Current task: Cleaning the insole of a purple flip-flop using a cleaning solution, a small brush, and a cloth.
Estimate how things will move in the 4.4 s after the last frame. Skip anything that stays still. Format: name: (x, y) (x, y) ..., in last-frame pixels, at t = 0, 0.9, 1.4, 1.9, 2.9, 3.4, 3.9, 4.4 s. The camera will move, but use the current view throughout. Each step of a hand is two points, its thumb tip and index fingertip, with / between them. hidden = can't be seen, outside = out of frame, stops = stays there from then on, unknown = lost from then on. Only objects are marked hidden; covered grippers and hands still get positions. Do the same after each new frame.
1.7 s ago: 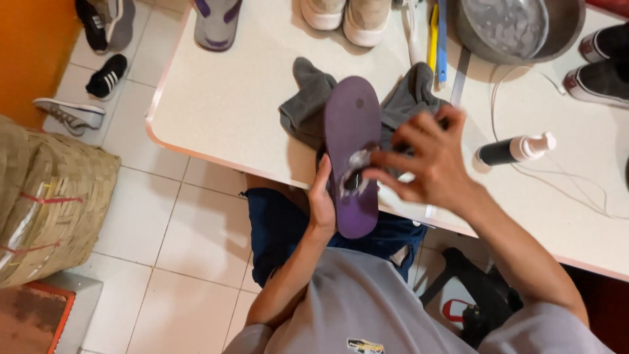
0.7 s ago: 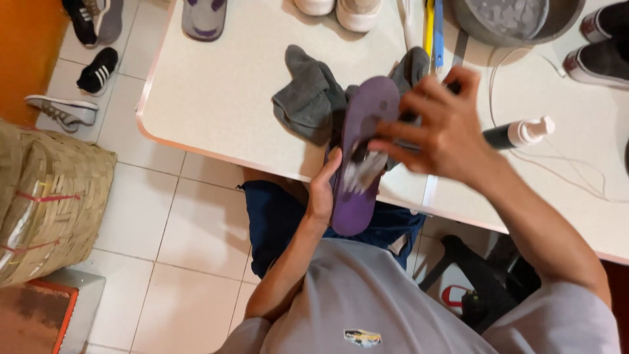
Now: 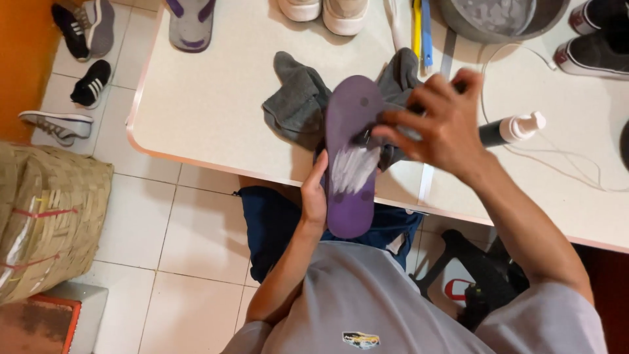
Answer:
purple flip-flop: (353, 155) (349, 152) (347, 151) (321, 152) (317, 148) (320, 147) (342, 153) (344, 159)
small black brush: (408, 113) (414, 146) (409, 151) (479, 92) (567, 17) (572, 10) (372, 147) (366, 143)
left hand: (328, 159)/(341, 146) (320, 146)/(351, 136) (316, 143)/(345, 130) (295, 151)/(328, 139) (286, 149)/(327, 134) (288, 146)/(335, 132) (315, 144)/(352, 140) (318, 152)/(347, 141)
right hand: (374, 130)/(387, 124) (388, 159)/(393, 140) (384, 165)/(388, 150) unknown

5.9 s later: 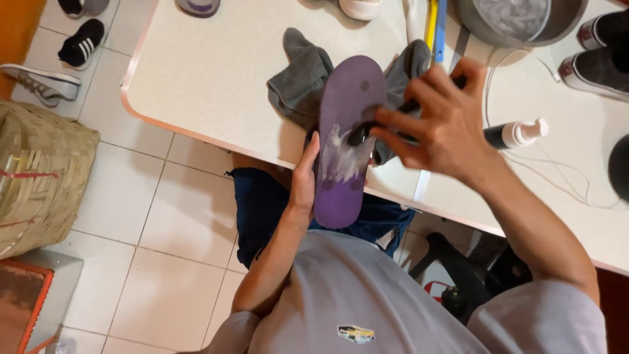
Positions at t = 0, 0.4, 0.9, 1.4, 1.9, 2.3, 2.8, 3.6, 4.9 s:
small black brush: (405, 108) (393, 134) (395, 141) (398, 134) (379, 146) (411, 90) (431, 103) (418, 112) (384, 118)
left hand: (319, 134)/(354, 127) (315, 131)/(343, 122) (315, 131)/(343, 123) (314, 131)/(346, 125) (325, 133)/(360, 125) (327, 138)/(359, 137) (319, 135)/(358, 133) (322, 139)/(351, 132) (329, 144)/(352, 134)
right hand: (364, 141)/(369, 126) (367, 160)/(367, 145) (372, 163)/(374, 149) (372, 159)/(377, 144) (359, 170)/(364, 153) (369, 132)/(376, 111) (387, 145)/(393, 127) (376, 140)/(386, 125) (349, 145)/(354, 127)

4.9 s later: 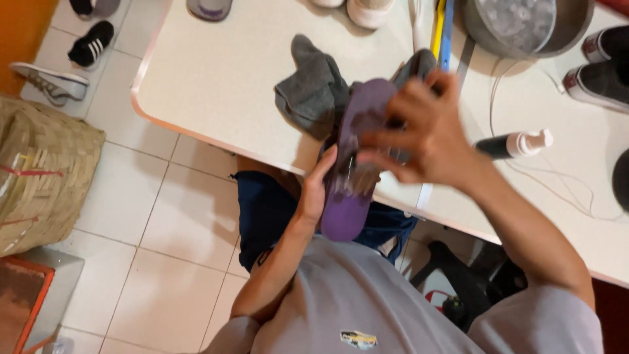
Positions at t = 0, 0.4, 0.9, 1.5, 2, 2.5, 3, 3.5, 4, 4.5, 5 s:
purple flip-flop: (358, 159) (363, 160) (358, 156) (352, 152) (343, 146) (346, 148) (349, 148) (352, 147) (352, 142) (361, 149) (365, 148)
small black brush: (393, 126) (395, 123) (385, 140) (410, 115) (427, 106) (419, 119) (413, 128) (411, 139) (408, 139) (416, 153) (423, 152)
left hand: (337, 149)/(360, 140) (339, 149)/(359, 140) (331, 147)/(353, 139) (325, 143)/(352, 133) (315, 140)/(347, 133) (317, 142)/(346, 130) (315, 141)/(346, 130) (318, 141)/(344, 130) (319, 135)/(347, 122) (330, 138)/(357, 128) (335, 138)/(367, 132)
right hand: (358, 151)/(363, 134) (356, 160)/(362, 144) (356, 172)/(359, 155) (367, 150)/(375, 132) (383, 148)/(386, 126) (382, 159)/(386, 139) (381, 158)/(385, 140) (385, 170)/(389, 152) (385, 167)/(386, 149) (395, 176)/(398, 157) (402, 173)/(404, 156)

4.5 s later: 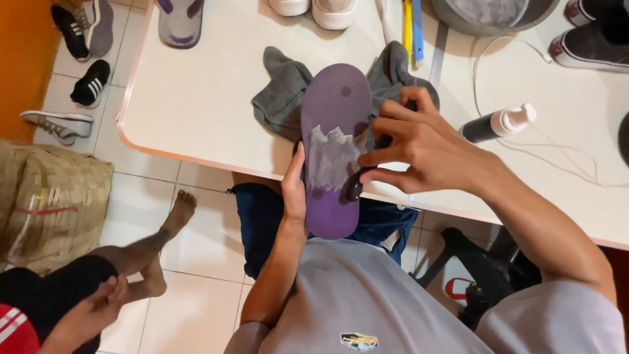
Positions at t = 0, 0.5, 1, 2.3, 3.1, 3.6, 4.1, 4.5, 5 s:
purple flip-flop: (335, 150) (339, 149) (346, 149) (305, 142) (288, 132) (324, 142) (343, 136) (340, 128) (343, 120)
small black brush: (381, 148) (390, 146) (395, 137) (445, 97) (315, 119) (383, 107) (411, 157) (402, 155) (400, 165)
dark gray cloth: (374, 93) (374, 93) (374, 93) (374, 93) (374, 93) (368, 84) (386, 108) (400, 102) (407, 104)
left hand: (301, 144)/(328, 130) (306, 144)/(339, 133) (315, 142)/(346, 130) (275, 144)/(313, 132) (266, 143)/(289, 117) (293, 130)/(327, 122) (327, 123)/(331, 109) (322, 121)/(322, 115) (312, 117)/(326, 111)
right hand: (363, 175)/(366, 154) (369, 170)/(372, 152) (370, 164)/(373, 146) (446, 98)/(437, 80) (290, 110)/(303, 79) (348, 95)/(358, 71) (379, 157)/(383, 135) (367, 148)/(351, 134) (370, 153)/(356, 144)

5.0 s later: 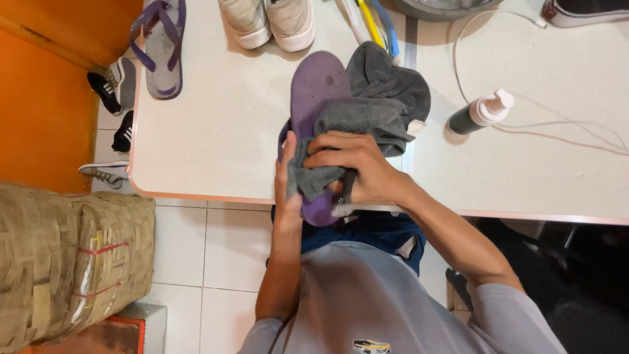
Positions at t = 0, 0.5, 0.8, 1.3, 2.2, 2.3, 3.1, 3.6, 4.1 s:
purple flip-flop: (316, 138) (283, 142) (295, 162) (289, 142) (213, 152) (208, 152) (309, 147) (325, 162) (336, 178)
small black brush: (347, 187) (298, 229) (301, 171) (336, 196) (279, 121) (278, 104) (377, 110) stops
dark gray cloth: (366, 116) (333, 129) (336, 126) (337, 133) (342, 97) (338, 92) (303, 99) stops
dark pump bottle with white top: (479, 113) (479, 113) (479, 113) (479, 113) (479, 113) (479, 113) (479, 113) (471, 134) (367, 153)
left hand: (284, 142)/(299, 132) (255, 143)/(277, 128) (268, 154)/(286, 142) (261, 145)/(276, 131) (178, 161)/(215, 140) (175, 162)/(214, 139) (274, 149)/(324, 133) (292, 169)/(337, 150) (318, 174)/(351, 170)
right hand: (320, 178)/(311, 169) (296, 205)/(296, 190) (293, 147)/(288, 137) (306, 168)/(300, 163) (284, 141)/(287, 99) (285, 144)/(289, 87) (457, 118)/(514, 118) (445, 129)/(512, 103) (366, 155)/(340, 136)

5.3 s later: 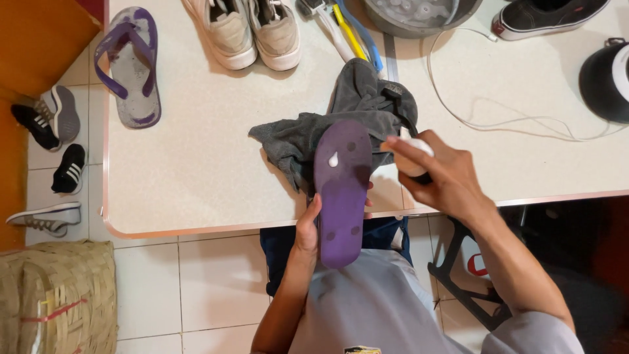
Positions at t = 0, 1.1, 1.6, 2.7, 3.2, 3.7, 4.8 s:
purple flip-flop: (342, 192) (318, 204) (313, 205) (348, 207) (350, 216) stops
small black brush: (403, 115) (403, 115) (406, 128) (431, 156) (388, 166) (402, 162) (403, 137)
dark pump bottle with white top: (415, 159) (467, 105) stops
left hand: (315, 186)/(359, 181) (286, 204)/(335, 185) (285, 216)/(324, 183) (316, 199)/(360, 186) (316, 205)/(366, 196) (319, 199)/(366, 197) (325, 199)/(360, 189)
right hand: (402, 167)/(385, 139) (451, 98)/(514, 73) (407, 125)/(413, 116) (426, 157)/(423, 145) (398, 159)/(386, 145) (406, 143)/(375, 147) (363, 162)/(378, 152)

